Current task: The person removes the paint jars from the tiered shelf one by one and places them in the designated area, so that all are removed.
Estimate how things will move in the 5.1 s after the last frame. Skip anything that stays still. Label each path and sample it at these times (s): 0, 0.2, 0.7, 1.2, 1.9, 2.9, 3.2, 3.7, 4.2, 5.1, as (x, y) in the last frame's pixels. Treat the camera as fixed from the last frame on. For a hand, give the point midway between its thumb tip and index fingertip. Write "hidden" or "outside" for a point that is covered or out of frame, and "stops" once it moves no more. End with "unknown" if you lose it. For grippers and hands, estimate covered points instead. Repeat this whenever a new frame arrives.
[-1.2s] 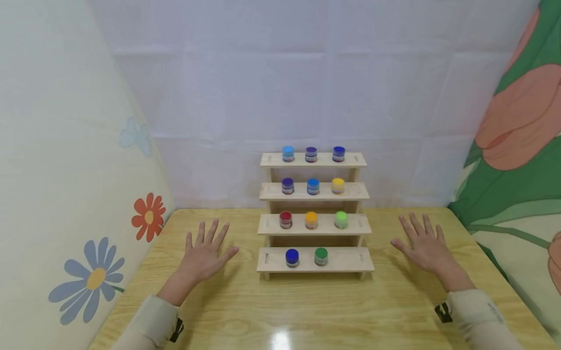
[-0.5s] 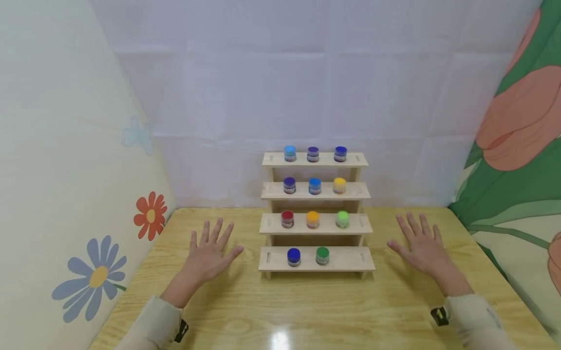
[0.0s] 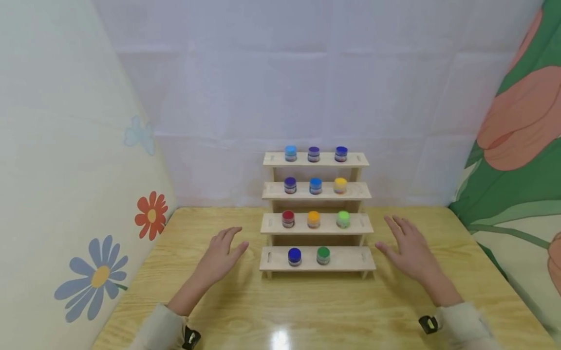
dark green paint jar: (323, 256) (323, 256) (323, 256) (323, 256) (323, 256) (323, 256) (324, 255) (324, 255) (329, 255) (356, 255)
left hand: (228, 232) (230, 235) (237, 240) (243, 247) (247, 249) stops
right hand: (362, 228) (358, 231) (349, 235) (336, 243) (321, 247) (307, 250) (304, 250) (302, 252) (307, 252) (333, 252)

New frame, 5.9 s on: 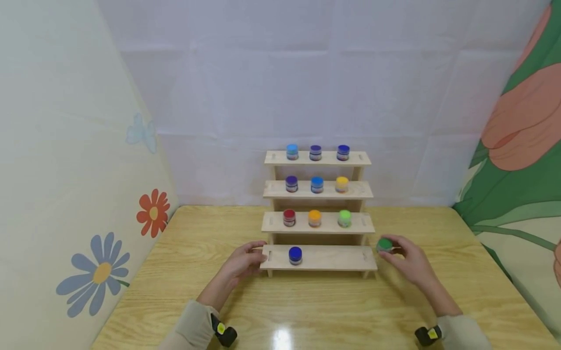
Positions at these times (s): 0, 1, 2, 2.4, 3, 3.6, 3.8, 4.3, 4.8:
dark green paint jar: (384, 246) (388, 235) stops
right hand: (361, 242) (366, 230) (367, 231) (366, 232) (372, 227) (362, 229) (352, 235) (320, 245) (298, 247)

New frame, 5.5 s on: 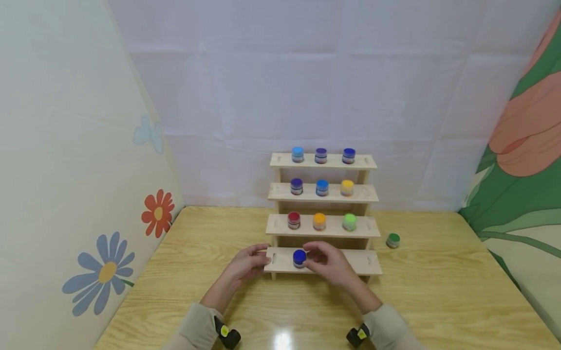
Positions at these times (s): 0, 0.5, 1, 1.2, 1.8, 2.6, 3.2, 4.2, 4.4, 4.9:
dark blue paint jar: (300, 259) (300, 258) (303, 258) (313, 258) (356, 256) (396, 254) (410, 246) (407, 239) stops
right hand: (285, 253) (279, 255) (282, 255) (292, 255) (333, 251) (371, 248) (387, 241) (386, 235) (385, 236) (390, 229)

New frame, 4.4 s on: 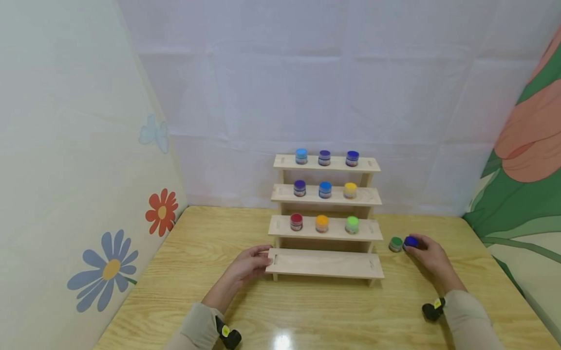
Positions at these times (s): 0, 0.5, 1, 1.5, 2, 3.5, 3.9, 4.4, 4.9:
light green paint jar: (352, 225) (352, 225) (352, 225) (352, 225) (352, 225) (353, 224) (366, 227) (388, 229) (406, 229)
right hand: (388, 239) (393, 233) (386, 220) (367, 218) (348, 219) (332, 220) (343, 222) (364, 222) (382, 223)

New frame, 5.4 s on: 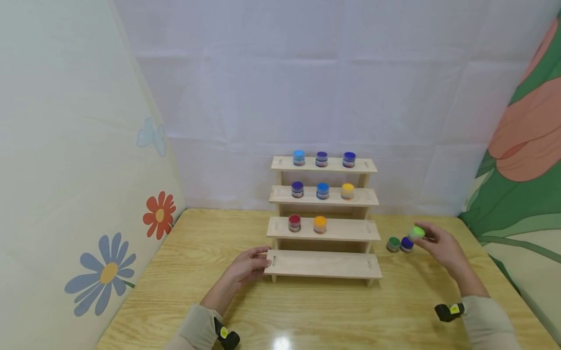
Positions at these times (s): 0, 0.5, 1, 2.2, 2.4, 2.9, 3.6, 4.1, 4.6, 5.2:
light green paint jar: (416, 234) (423, 239) stops
right hand: (392, 229) (400, 233) (404, 236) (402, 236) (402, 231) (380, 219) (339, 218) (320, 218) (306, 219) (299, 220)

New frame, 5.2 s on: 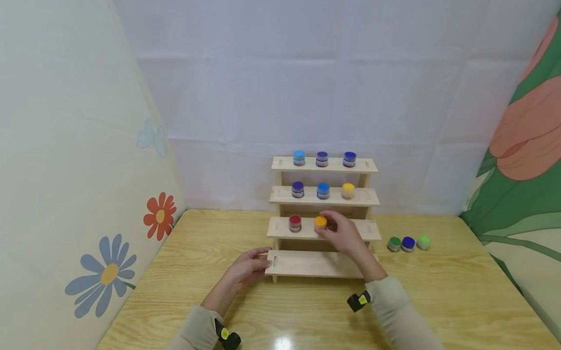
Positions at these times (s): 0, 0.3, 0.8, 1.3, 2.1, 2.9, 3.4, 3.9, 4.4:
orange paint jar: (321, 224) (321, 224) (346, 229) (375, 235) (396, 243) (401, 254) (401, 260) stops
right hand: (300, 220) (300, 221) (325, 225) (351, 230) (372, 237) (377, 249) (377, 255) (376, 256) (377, 239)

